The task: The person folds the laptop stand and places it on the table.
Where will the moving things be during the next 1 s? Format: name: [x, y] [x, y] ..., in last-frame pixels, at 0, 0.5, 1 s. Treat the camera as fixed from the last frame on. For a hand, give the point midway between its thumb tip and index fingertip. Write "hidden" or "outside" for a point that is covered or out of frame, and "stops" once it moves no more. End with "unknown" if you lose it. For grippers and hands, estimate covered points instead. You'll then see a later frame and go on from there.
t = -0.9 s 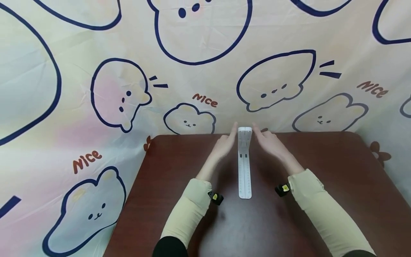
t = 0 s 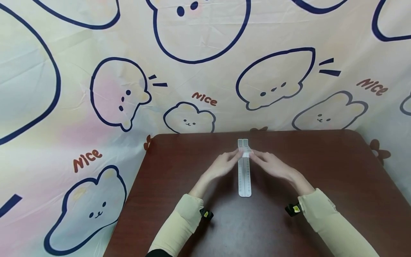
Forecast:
left hand: [238, 150] [238, 170] [238, 179]
right hand: [245, 151] [245, 173] [244, 180]

